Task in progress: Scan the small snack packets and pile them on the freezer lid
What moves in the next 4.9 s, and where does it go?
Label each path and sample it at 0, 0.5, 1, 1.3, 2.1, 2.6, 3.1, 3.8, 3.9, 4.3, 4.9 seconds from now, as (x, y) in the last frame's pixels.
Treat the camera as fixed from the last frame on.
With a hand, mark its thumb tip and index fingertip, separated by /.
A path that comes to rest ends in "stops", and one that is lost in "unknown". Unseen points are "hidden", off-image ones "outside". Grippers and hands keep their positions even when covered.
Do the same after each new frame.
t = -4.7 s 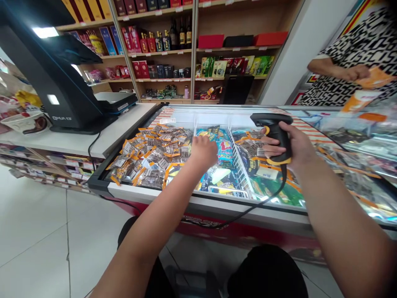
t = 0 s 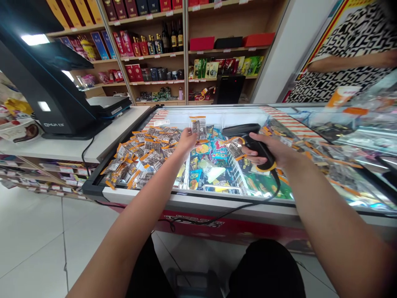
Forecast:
black and yellow barcode scanner: (251, 142) (249, 142) (260, 135) (263, 132) (263, 132) (261, 134) (249, 141) (255, 135) (260, 133) (262, 131) (263, 128)
orange-edged snack packet: (198, 127) (201, 129) (222, 150) (230, 146) (224, 147) stops
orange-edged snack packet: hidden hidden hidden hidden hidden (202, 144) (203, 139) (207, 147) (207, 147) (222, 148) (223, 146)
left hand: (198, 133)/(196, 131) (201, 134)/(200, 132) (220, 157)/(219, 150) (231, 162)/(232, 150) (193, 156)/(193, 156) (205, 148)/(200, 135) (206, 146)/(196, 125) (204, 147)/(200, 133) (207, 152)/(205, 143) (226, 163)/(224, 146) (180, 140)/(172, 134)
right hand: (246, 134)/(252, 148) (246, 135)/(246, 147) (252, 123)/(253, 133) (255, 122)/(253, 131) (256, 123)/(253, 131) (254, 125)/(255, 133) (245, 134)/(248, 147) (255, 126)/(247, 137) (258, 123)/(250, 133) (262, 121)/(252, 130) (266, 118)/(252, 129)

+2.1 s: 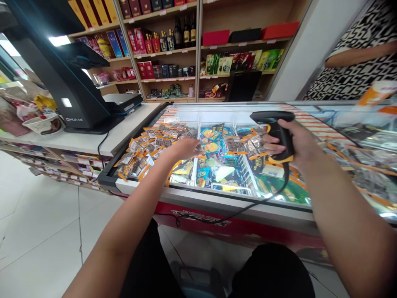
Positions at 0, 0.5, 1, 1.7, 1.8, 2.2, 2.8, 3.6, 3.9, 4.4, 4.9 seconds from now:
black and yellow barcode scanner: (278, 131) (275, 133) (262, 140) (269, 134) (275, 132) (277, 129) (278, 127) (264, 138) (257, 144) (261, 140) (268, 135)
orange-edged snack packet: hidden (212, 142) (213, 137) (216, 145) (217, 145) (233, 146) (234, 145) (234, 145) (234, 145) (234, 145) hidden
orange-edged snack packet: hidden hidden hidden hidden hidden hidden (183, 138) (202, 136) (202, 132) (203, 136) (230, 145)
left hand: (201, 154)/(202, 153) (214, 146)/(209, 133) (215, 144)/(205, 123) (213, 145)/(210, 131) (216, 150)/(214, 141) (236, 163)/(234, 145) (189, 137)/(181, 131) (198, 138)/(194, 136) (200, 131)/(194, 133) (203, 137)/(198, 130) (229, 158)/(228, 147)
right hand: (270, 121)/(267, 130) (268, 123)/(270, 132) (258, 132)/(260, 146) (270, 124)/(259, 136) (274, 121)/(264, 132) (278, 119)/(266, 129) (282, 116)/(266, 128) (262, 131)/(261, 142) (252, 137)/(249, 150) (260, 131)/(259, 144) (266, 124)/(263, 138)

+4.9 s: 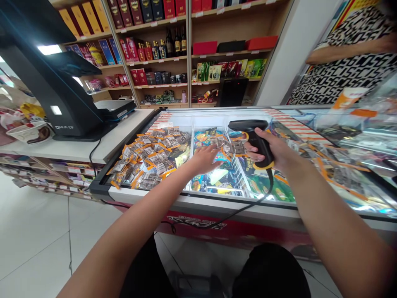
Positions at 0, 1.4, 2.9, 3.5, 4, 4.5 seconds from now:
black and yellow barcode scanner: (255, 138) (254, 140) (253, 141) (252, 142) (251, 143) (248, 146)
orange-edged snack packet: (222, 148) (233, 144) hidden hidden hidden hidden
orange-edged snack packet: hidden (207, 144) (229, 149) (231, 149) (231, 149) hidden
orange-edged snack packet: hidden hidden hidden hidden (203, 143) (206, 133)
left hand: (221, 161)/(221, 151) (204, 144)/(202, 140) (224, 157)/(227, 149) (194, 148)/(183, 141) (201, 143)/(197, 138) (206, 134)/(202, 130)
right hand: (252, 129)/(251, 141) (251, 132)/(245, 141) (246, 134)/(250, 145) (246, 132)/(254, 149) (245, 134)/(253, 150) (242, 140)/(246, 154)

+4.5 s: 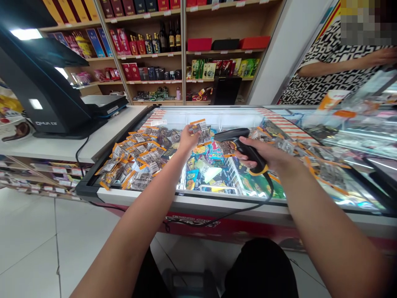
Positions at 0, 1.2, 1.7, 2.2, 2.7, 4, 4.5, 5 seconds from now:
orange-edged snack packet: (200, 132) (219, 145) (219, 145) (219, 145) hidden hidden hidden hidden
orange-edged snack packet: hidden hidden hidden (202, 150) (204, 133) (216, 149) stops
orange-edged snack packet: hidden hidden hidden hidden hidden hidden (169, 122) (206, 135)
left hand: (200, 132)/(196, 128) (182, 139)/(173, 131) (187, 141)/(188, 137) (199, 145)/(198, 143) (203, 134)/(197, 134) (147, 137)/(140, 135) (170, 127)/(171, 121) (199, 146)/(202, 140)
right hand: (236, 138)/(240, 152) (238, 133)/(247, 149) (238, 134)/(246, 150) (238, 134)/(245, 147) (235, 138)/(238, 148) (237, 136)/(243, 149) (237, 136)/(239, 149) (240, 134)/(243, 146)

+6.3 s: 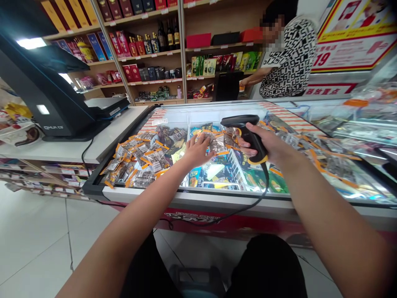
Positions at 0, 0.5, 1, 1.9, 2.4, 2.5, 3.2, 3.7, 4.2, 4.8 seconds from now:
black and yellow barcode scanner: (247, 133) (247, 134) (246, 135) (247, 135) (245, 137) (243, 139) (240, 144) (244, 138) stops
orange-edged snack packet: hidden hidden hidden (176, 137) (186, 124) (189, 126) (195, 131) (210, 143) (207, 139) (207, 139)
left hand: (214, 152)/(211, 140) (167, 135)/(154, 130) (169, 142)/(170, 141) (170, 140)/(174, 135) (185, 127)/(182, 126) (188, 126)/(185, 127) (193, 131)/(191, 129) (206, 154)/(208, 145) (202, 149)/(197, 137) (181, 135)/(185, 135)
right hand: (241, 124)/(244, 138) (240, 125)/(239, 136) (239, 126)/(239, 137) (240, 126)/(242, 138) (239, 129)/(242, 141) (238, 131)/(240, 143) (235, 137)/(235, 148) (236, 130)/(240, 140) (236, 129)/(245, 143) (235, 130)/(243, 143)

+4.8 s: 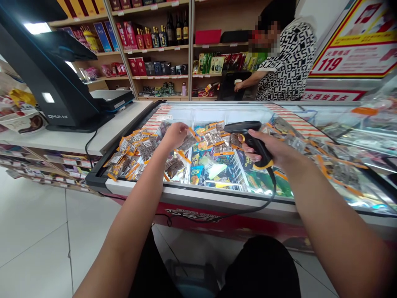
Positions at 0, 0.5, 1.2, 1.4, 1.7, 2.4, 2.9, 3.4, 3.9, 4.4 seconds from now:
orange-edged snack packet: (187, 140) (207, 132) (207, 133) (206, 141) (206, 141) (206, 141) hidden hidden hidden hidden
orange-edged snack packet: (174, 167) (174, 167) (174, 167) (174, 167) (174, 167) (185, 164) (206, 122) (202, 126) (207, 128) (204, 138)
left hand: (186, 132)/(189, 133) (201, 128)/(197, 127) (199, 132)/(196, 126) (192, 136)/(189, 125) (204, 150)/(203, 140) (201, 160)/(195, 149) (204, 134)/(199, 124) (201, 139)/(199, 125) (202, 142)/(202, 127) (198, 146)/(197, 136)
right hand: (243, 130)/(249, 143) (245, 133)/(240, 142) (246, 131)/(239, 141) (246, 127)/(242, 137) (244, 127)/(241, 138) (245, 128)/(244, 138) (249, 133)/(247, 136) (239, 138)/(237, 144) (247, 132)/(242, 140) (248, 128)/(242, 136)

